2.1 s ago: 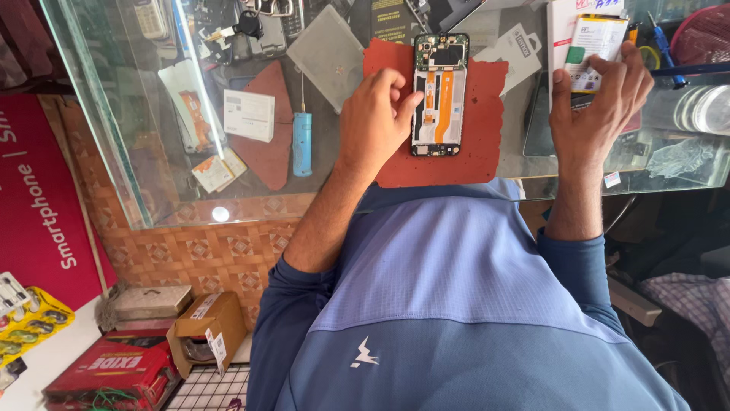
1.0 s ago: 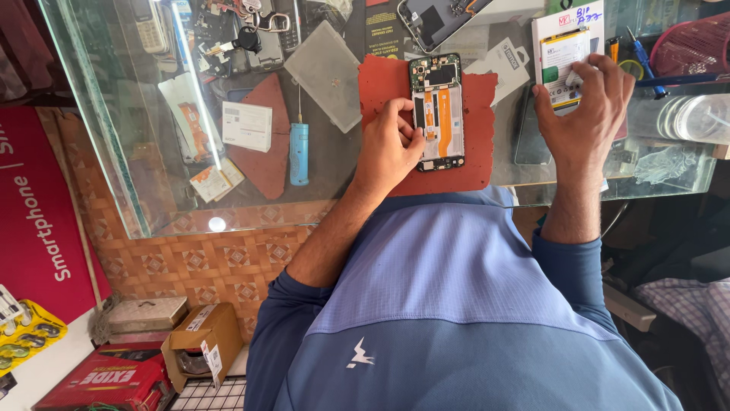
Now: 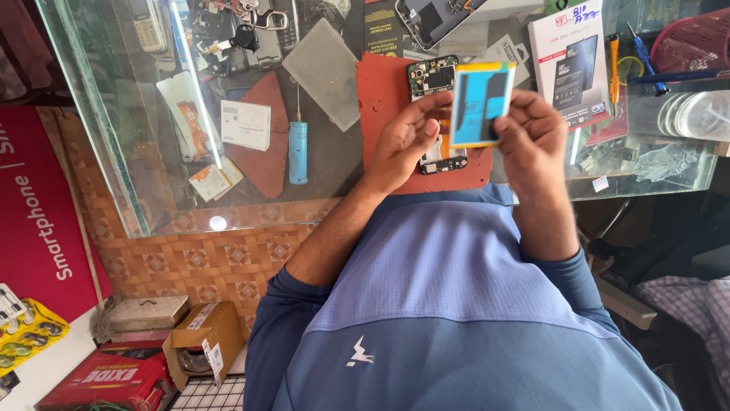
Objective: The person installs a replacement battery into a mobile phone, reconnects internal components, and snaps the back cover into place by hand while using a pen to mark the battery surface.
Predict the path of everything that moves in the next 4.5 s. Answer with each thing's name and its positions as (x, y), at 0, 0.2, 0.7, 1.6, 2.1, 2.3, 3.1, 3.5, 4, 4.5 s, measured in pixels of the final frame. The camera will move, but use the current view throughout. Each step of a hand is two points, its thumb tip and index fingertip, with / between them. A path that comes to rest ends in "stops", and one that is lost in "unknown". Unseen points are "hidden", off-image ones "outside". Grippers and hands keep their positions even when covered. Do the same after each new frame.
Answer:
white phone battery with yellow edges: (481, 105) (456, 115) (455, 127) (450, 115) (443, 110) (439, 107) (407, 79) (385, 81) (454, 124) (495, 109)
blue protective film: (481, 106) (455, 117) (454, 129) (447, 123) (441, 122) (438, 123) (426, 141) (522, 95) (513, 69) (513, 69)
left hand: (435, 125)/(448, 98) (442, 122)/(452, 93) (446, 138)/(463, 110) (415, 110)/(453, 96) (407, 109)/(439, 94) (403, 100)/(438, 94) (370, 78)/(415, 52) (347, 79)/(387, 51) (414, 121)/(433, 88) (409, 118)/(390, 97)
right hand: (502, 117)/(499, 96) (469, 131)/(478, 110) (486, 107)/(495, 97) (477, 117)/(479, 111) (468, 122)/(465, 118) (464, 125)/(461, 120) (460, 160)/(458, 162) (559, 111)/(570, 110) (485, 129)/(451, 122) (541, 100)/(485, 83)

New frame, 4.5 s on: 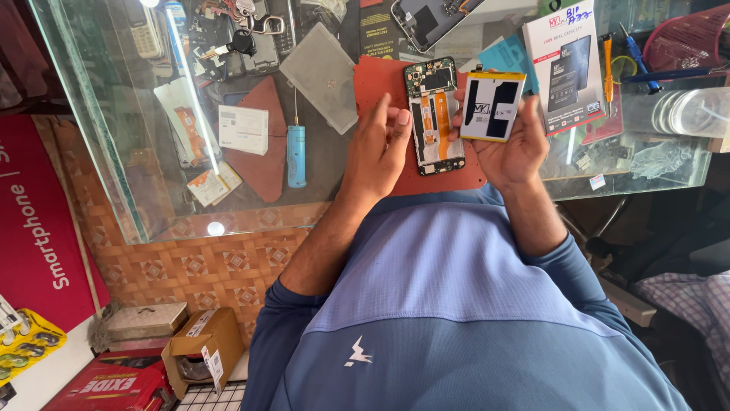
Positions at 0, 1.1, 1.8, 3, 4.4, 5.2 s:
opened smartphone with exposed circuit board: (435, 116) (436, 92) (443, 96) (447, 95) (444, 116) (461, 132)
white phone battery with yellow edges: (492, 106) (472, 120) (454, 115) (456, 113) (443, 135) (453, 151)
left hand: (407, 116)/(387, 96) (419, 109)/(418, 76) (438, 116)/(429, 86) (438, 111)/(432, 89) (432, 119)/(431, 84) (462, 145)/(452, 114)
right hand: (538, 97)/(481, 81) (448, 136)/(489, 82) (437, 131)/(473, 79) (443, 135)/(476, 78) (453, 160)/(469, 131) (483, 123)/(497, 107)

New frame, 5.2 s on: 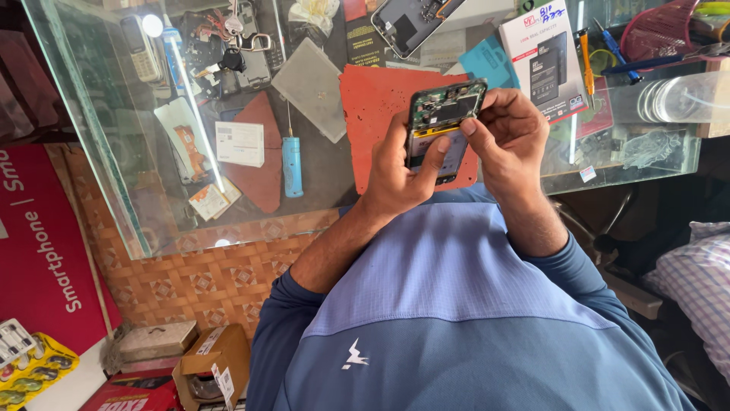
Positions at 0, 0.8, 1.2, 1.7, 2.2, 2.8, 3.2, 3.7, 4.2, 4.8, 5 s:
opened smartphone with exposed circuit board: (443, 129) (438, 129) (437, 128) (439, 131) (445, 137) (443, 135) (445, 130) (432, 131) (416, 126) (412, 123) (408, 124)
white phone battery with yellow edges: (439, 150) (433, 146) (434, 146) (430, 148) (435, 151) (441, 154) (442, 150) (435, 148) (421, 141) (418, 135) (414, 136)
left hand: (446, 143)/(434, 114) (451, 132)/(439, 116) (451, 131)/(442, 113) (453, 138)/(431, 130) (455, 145)/(435, 135) (454, 139)/(446, 120) (445, 134)/(444, 116) (433, 120)/(435, 105) (410, 111)/(418, 108) (409, 125)/(398, 121) (404, 129)/(391, 129)
right hand: (466, 120)/(478, 104) (464, 125)/(475, 107) (462, 123)/(474, 108) (466, 136)/(481, 112) (469, 133)/(486, 118) (468, 135)/(482, 115) (465, 122)/(476, 112) (451, 118)/(461, 112) (461, 136)/(467, 116) (492, 146)/(497, 148) (521, 147)/(529, 154)

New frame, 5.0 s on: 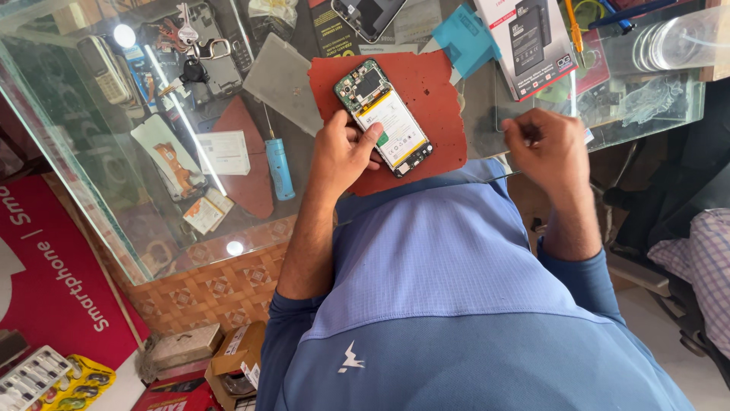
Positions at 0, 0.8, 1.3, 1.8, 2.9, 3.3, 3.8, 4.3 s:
left hand: (378, 125)/(367, 125) (375, 126)/(361, 119) (389, 115)/(361, 123) (383, 109)/(348, 130) stops
right hand: (506, 123)/(517, 129) (491, 123)/(502, 95) (505, 132)/(511, 126) (612, 124)/(607, 122) (571, 160)/(584, 155) (570, 161)/(585, 157) (570, 161)/(584, 151) (569, 161)/(587, 149)

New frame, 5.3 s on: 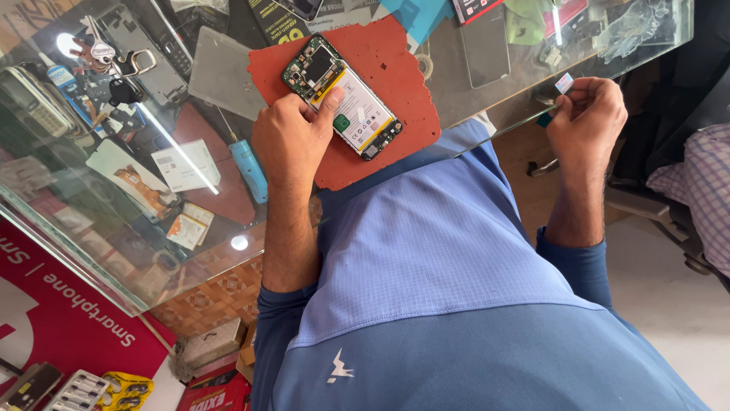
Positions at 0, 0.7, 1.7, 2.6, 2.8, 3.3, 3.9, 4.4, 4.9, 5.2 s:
left hand: (343, 92)/(314, 125) (343, 93)/(314, 128) (340, 96)/(312, 129) (342, 93)/(313, 127) (314, 82)/(311, 124) (301, 87)/(313, 123) stops
right hand: (567, 103)/(575, 93) (572, 92)/(575, 96) (567, 88)/(576, 92) (569, 84)/(572, 89) (571, 81)/(573, 85) (563, 80)/(568, 90) (571, 88)/(573, 94) (572, 89)/(579, 95) (567, 91)/(575, 98) (583, 100)/(593, 89)

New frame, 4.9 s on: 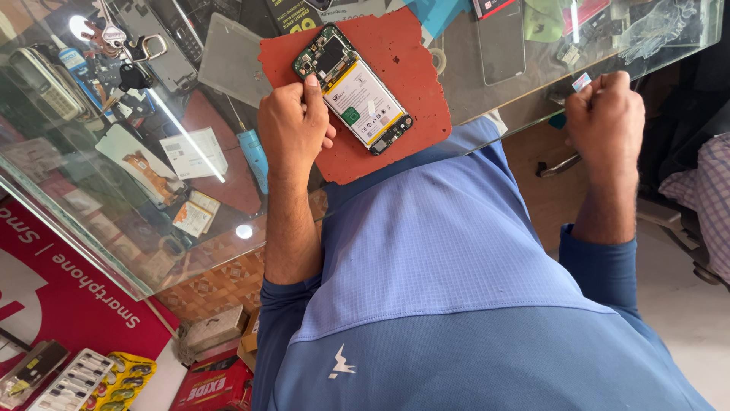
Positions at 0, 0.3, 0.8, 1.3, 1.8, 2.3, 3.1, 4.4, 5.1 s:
opened smartphone with exposed circuit board: (352, 89) (353, 90) (354, 90) (349, 84) (349, 77) (348, 79) (361, 79) (354, 73) (368, 83)
white phone battery with yellow edges: (363, 102) (363, 103) (364, 103) (359, 96) (359, 88) (357, 86) (365, 82) (353, 72) (367, 82)
wooden drawer: hidden hidden hidden hidden (487, 109) (487, 99) (489, 101) (512, 128) (512, 128)
left hand: (314, 74)/(323, 114) (316, 74)/(325, 115) (317, 73)/(326, 113) (301, 69)/(317, 100) (336, 87)/(303, 70) (327, 88)/(308, 75) (333, 89)/(316, 77) (304, 70)/(295, 72) (504, 138)/(521, 122)
right hand: (587, 90)/(595, 97) (603, 100)/(614, 89) (595, 81)/(601, 96) (507, 116)/(502, 104) (447, 109)/(443, 91) (472, 84)/(470, 82) (485, 81)/(483, 71) (504, 202)/(498, 207) (515, 119)/(514, 119)

